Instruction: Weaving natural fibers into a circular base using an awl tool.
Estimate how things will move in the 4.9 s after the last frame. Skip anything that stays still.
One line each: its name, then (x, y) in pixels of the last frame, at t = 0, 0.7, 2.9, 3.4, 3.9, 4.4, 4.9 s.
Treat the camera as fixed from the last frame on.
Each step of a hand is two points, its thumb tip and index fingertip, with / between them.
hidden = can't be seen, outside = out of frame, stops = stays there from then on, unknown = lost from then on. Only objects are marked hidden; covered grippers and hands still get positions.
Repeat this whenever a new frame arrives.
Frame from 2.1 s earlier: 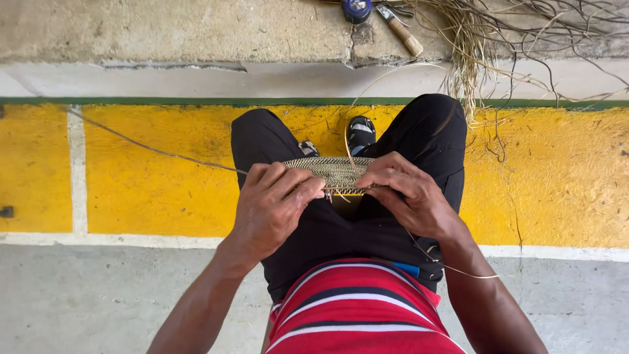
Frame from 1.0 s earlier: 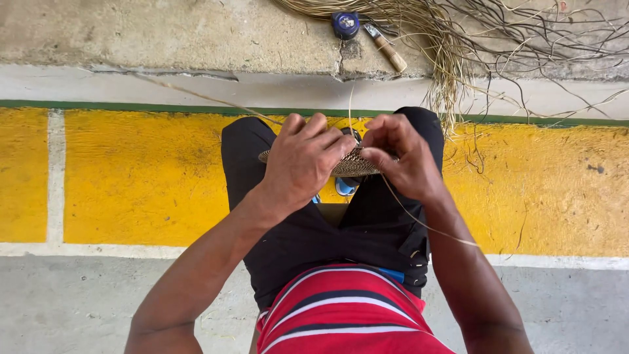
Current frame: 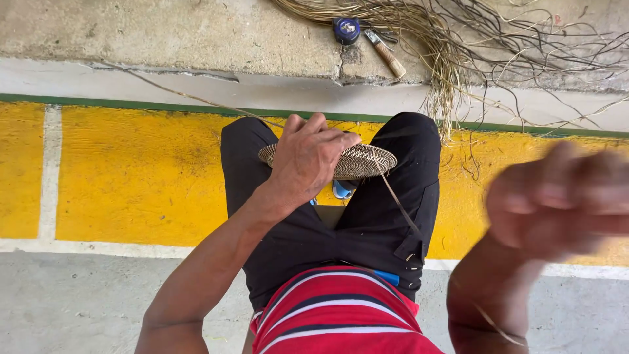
round woven fiber base: (328, 159) (327, 159) (335, 157) (331, 155) (327, 152) (326, 152) (342, 156)
long tan weaving fiber strand: (486, 317) (390, 104) (338, 109) (357, 98) (425, 85) (419, 99) (411, 159)
left hand: (346, 149)/(356, 139) (341, 147)/(354, 134) (336, 157)/(356, 141) (335, 143)/(344, 124) (334, 141)/(346, 119) (333, 142)/(347, 120) (340, 148)/(359, 126)
right hand: (585, 196)/(602, 184) (378, 162)/(384, 160) outside (410, 107)/(431, 76) (351, 151)/(355, 143) (351, 148)/(360, 140) (354, 141)/(341, 138)

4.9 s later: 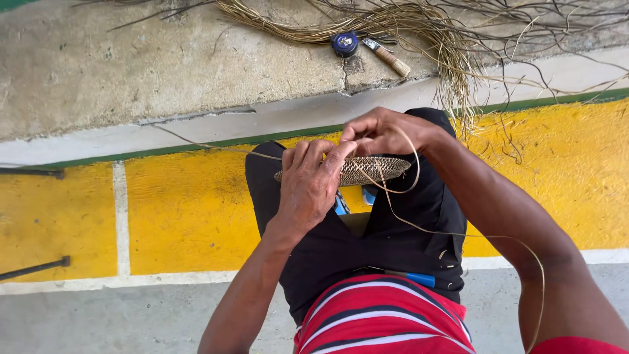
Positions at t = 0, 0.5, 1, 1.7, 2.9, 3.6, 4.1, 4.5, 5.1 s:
round woven fiber base: (343, 171) (344, 171) (339, 172) (331, 188) (328, 182) (326, 181) (335, 179) stops
long tan weaving fiber strand: (415, 162) (407, 201) (419, 188) (346, 117) (367, 117) (358, 133) (369, 189) (354, 121) (352, 124)
left hand: (341, 164)/(352, 141) (344, 168)/(359, 142) (341, 165)/(338, 147) (344, 171)/(348, 163) (340, 157)/(348, 141) (337, 156)/(347, 137) (337, 158)/(358, 148) (338, 162)/(356, 153) (342, 159)/(353, 152)
right hand: (354, 155)/(343, 153) (356, 156)/(347, 157) (356, 153)/(348, 156) (361, 82)/(346, 98) (449, 5)/(450, 6) (361, 163)/(364, 161) (356, 146)/(349, 145) (357, 87)/(354, 93) (345, 20)/(339, 34)

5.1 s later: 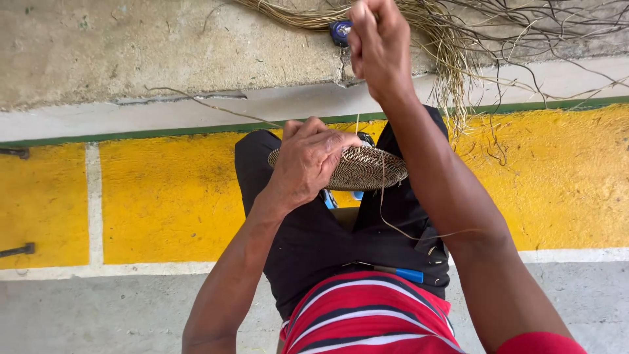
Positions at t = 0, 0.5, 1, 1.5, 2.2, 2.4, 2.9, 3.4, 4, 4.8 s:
round woven fiber base: (338, 165) (335, 172) (334, 173) (335, 172) (343, 171) (343, 172) (345, 173) (339, 176) (334, 176) (339, 181)
long tan weaving fiber strand: (358, 116) (360, 121) (362, 127) (410, 108) (365, 180) (351, 118) (357, 121) (371, 114) (391, 104) (396, 189)
left hand: (348, 150)/(360, 143) (343, 149)/(347, 137) (333, 156)/(354, 142) (332, 155)/(354, 142) (342, 160)/(358, 150) (344, 157)/(358, 150) (347, 159)/(360, 151) (336, 156)/(346, 143) (331, 158)/(348, 145) (334, 177)/(355, 160)

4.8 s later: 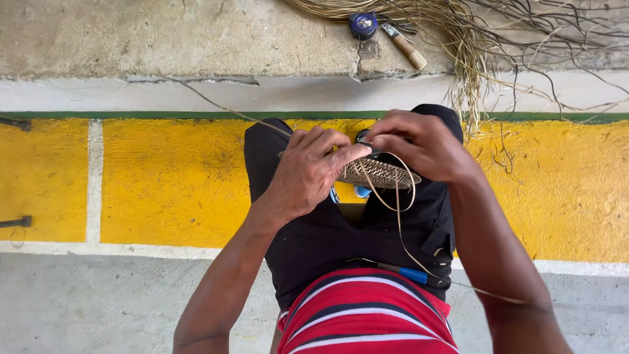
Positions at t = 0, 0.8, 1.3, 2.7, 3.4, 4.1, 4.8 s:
long tan weaving fiber strand: (409, 182) (389, 181) (356, 172) (371, 98) (389, 110) (448, 135) (436, 190)
left hand: (345, 165)/(369, 148) (361, 181)/(384, 161) (356, 200)/(339, 189) (365, 145)/(375, 137) (369, 145)/(386, 140) (363, 146)/(384, 136) (366, 129)/(365, 117)
right hand: (377, 151)/(373, 145) (386, 189)/(385, 173) (390, 199)/(387, 189) (392, 151)/(388, 141) (397, 16)/(388, 26) (456, 34)/(448, 51) (377, 137)/(380, 128)

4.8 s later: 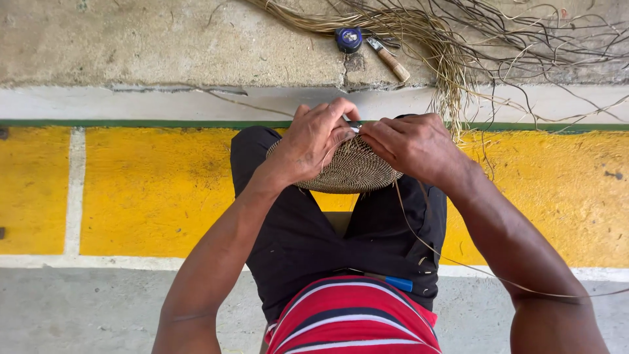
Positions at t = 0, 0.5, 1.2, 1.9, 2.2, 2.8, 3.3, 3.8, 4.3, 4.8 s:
blue-handled awl: (386, 279) (386, 279) (386, 279) (386, 279) (386, 279) (386, 279) (386, 279) (389, 249) (392, 210) (381, 199)
long tan weaving fiber strand: (423, 192) (418, 189) (420, 176) (435, 186) (434, 182) (393, 203) (391, 210) (375, 288) (355, 194) (352, 178)
left hand: (355, 133)/(355, 122) (356, 128)/(355, 117) (351, 132)/(367, 120) (351, 140)/(348, 133) (355, 142)/(360, 130) (349, 127)/(349, 116) (353, 125)/(354, 126) (360, 117)/(357, 118) (357, 132)/(358, 129) (356, 140)/(357, 137)
right hand: (366, 142)/(368, 133) (369, 136)/(373, 131) (378, 120)/(374, 118) (370, 142)/(362, 137) (370, 141)/(362, 133) (367, 143)/(367, 124) (370, 138)/(374, 133) (388, 293)/(388, 283) (386, 200)/(388, 196) (374, 181)/(378, 183)

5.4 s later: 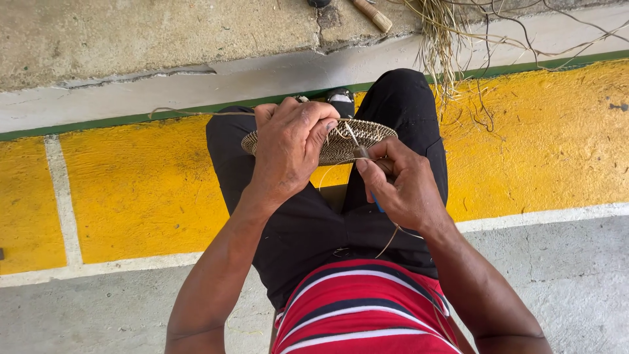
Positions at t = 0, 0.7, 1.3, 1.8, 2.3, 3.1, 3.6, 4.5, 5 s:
round woven fiber base: (319, 141) (319, 143) (315, 144) (309, 152) (309, 153) (312, 150) stops
blue-handled awl: (370, 177) (383, 216) (373, 264) stops
long tan weaving fiber strand: (334, 165) (357, 234) (381, 174) (346, 154) (366, 74) (345, 129) (349, 126) (363, 160) (368, 157)
left hand: (337, 120)/(337, 118) (337, 118)/(336, 113) (329, 117)/(334, 107) (340, 137)/(339, 132) (332, 138)/(334, 114) (327, 126)/(330, 119) (328, 126)/(328, 116) (330, 139)/(328, 131) (334, 129)/(331, 125)
right hand: (362, 163)/(367, 164) (370, 208)/(374, 204) (396, 198)/(388, 200) (352, 139)/(346, 121) (384, 66)/(381, 65) (350, 140)/(358, 135) (349, 136)/(357, 130) (351, 105)/(341, 101) (343, 98)/(341, 101)

